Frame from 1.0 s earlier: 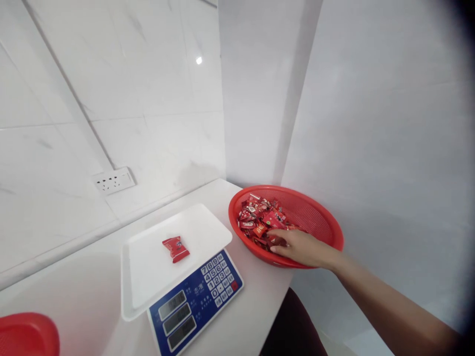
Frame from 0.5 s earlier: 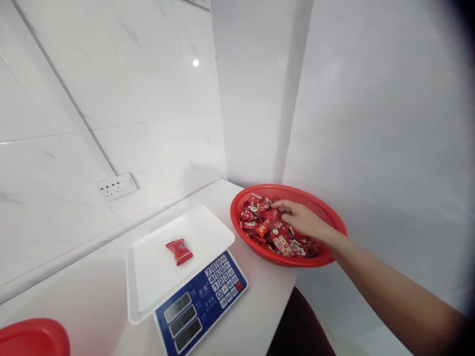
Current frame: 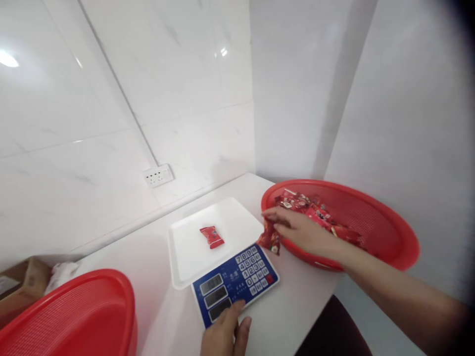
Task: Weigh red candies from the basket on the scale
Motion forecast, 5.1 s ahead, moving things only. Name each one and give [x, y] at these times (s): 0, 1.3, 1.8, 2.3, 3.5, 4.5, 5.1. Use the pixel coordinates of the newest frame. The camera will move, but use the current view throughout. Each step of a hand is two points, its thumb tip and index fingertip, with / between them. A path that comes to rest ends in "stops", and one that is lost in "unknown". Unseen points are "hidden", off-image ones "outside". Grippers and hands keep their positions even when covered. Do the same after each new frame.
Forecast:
small orange-red candy: hidden [298, 224] [240, 210] [220, 229] stops
long red candy bar: hidden hidden hidden [272, 208] [187, 249] stops
flat red candy packet with round logo: hidden hidden hidden hidden hidden [256, 211] [237, 234]
red and white patterned candy packet: [321, 245] [321, 245] [321, 245] [321, 245] [321, 245] [321, 245] [304, 348]
right hand: [276, 228]/[260, 218] [313, 225]/[293, 216] [264, 200]/[256, 191] [274, 221]/[266, 214] [323, 228]/[311, 228] [264, 208]/[267, 214] [268, 280]/[260, 275]

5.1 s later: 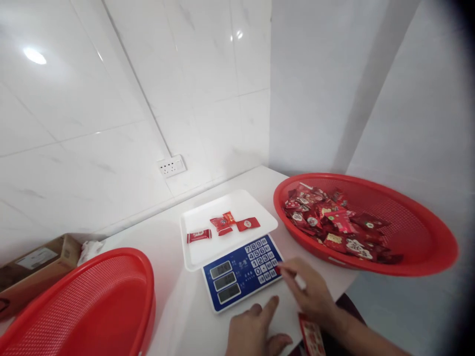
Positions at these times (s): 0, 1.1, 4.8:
red and white patterned candy packet: [312, 336] [339, 237] hidden
left hand: [283, 335]/[273, 298] [252, 298]/[255, 290] unknown
right hand: [279, 269]/[270, 264] [342, 236]/[335, 229] unknown

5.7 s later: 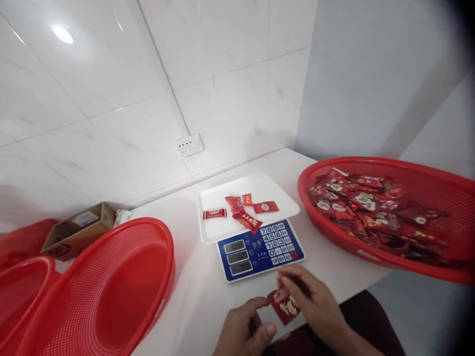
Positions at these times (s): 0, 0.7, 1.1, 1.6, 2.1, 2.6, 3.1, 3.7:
dark red candy packet with white label: [284, 305] [240, 253] [219, 218] [224, 220] [219, 222] [222, 225] [223, 226] [225, 221]
left hand: [274, 323]/[271, 306] [242, 260]/[240, 268] [218, 221]/[217, 225] [215, 224]/[217, 223] [211, 226]/[213, 224] [210, 231]/[217, 225] [217, 245]/[220, 237] [223, 221]/[221, 218]
right hand: [284, 275]/[278, 271] [288, 284]/[274, 269] [288, 280]/[276, 274] [287, 280]/[276, 276] [282, 282]/[274, 277] stops

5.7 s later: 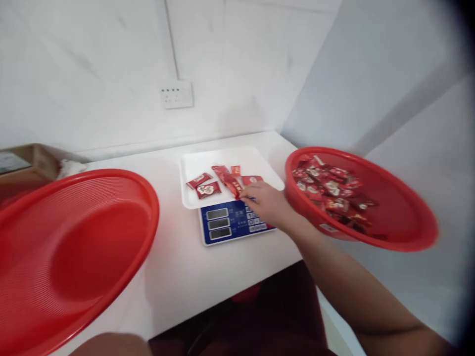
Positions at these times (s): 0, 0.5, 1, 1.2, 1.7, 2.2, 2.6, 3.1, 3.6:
long red candy bar: [198, 181] [198, 181] [198, 181] [198, 181] [198, 181] [198, 181] [191, 179] [25, 271] [25, 271]
flat red candy packet with round logo: [252, 180] [252, 180] [252, 180] [252, 180] [252, 180] [252, 180] [252, 180] [252, 180] [247, 166]
red candy packet with gold lettering: [235, 187] [234, 183] [127, 172] [40, 237] stops
dark red candy packet with white label: [208, 189] [208, 189] [208, 189] [208, 191] [146, 212] [123, 248] stops
right hand: [243, 196]/[240, 200] [243, 192]/[238, 196] [187, 176]/[178, 168] [208, 192]/[197, 190] [183, 173]/[177, 153] [213, 169]/[204, 167] [194, 182]/[185, 174] [207, 179]/[201, 159] [248, 173]/[239, 165]

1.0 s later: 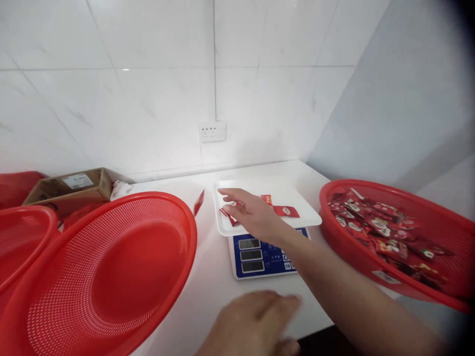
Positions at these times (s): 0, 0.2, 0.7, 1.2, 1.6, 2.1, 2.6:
long red candy bar: [230, 206] [230, 206] [230, 206] [230, 206] [227, 206] [136, 280] [136, 280]
flat red candy packet with round logo: [286, 212] [286, 212] [286, 212] [286, 212] [286, 212] [286, 212] [281, 197]
red candy packet with gold lettering: [199, 203] [145, 252] stops
dark red candy packet with white label: [233, 219] [238, 218] [186, 235] [166, 269] stops
right hand: [232, 205]/[223, 197] [244, 220]/[233, 217] [228, 202]/[221, 183] [248, 198]/[239, 195] [230, 209]/[221, 201] [245, 208]/[239, 188] [282, 204]/[273, 195]

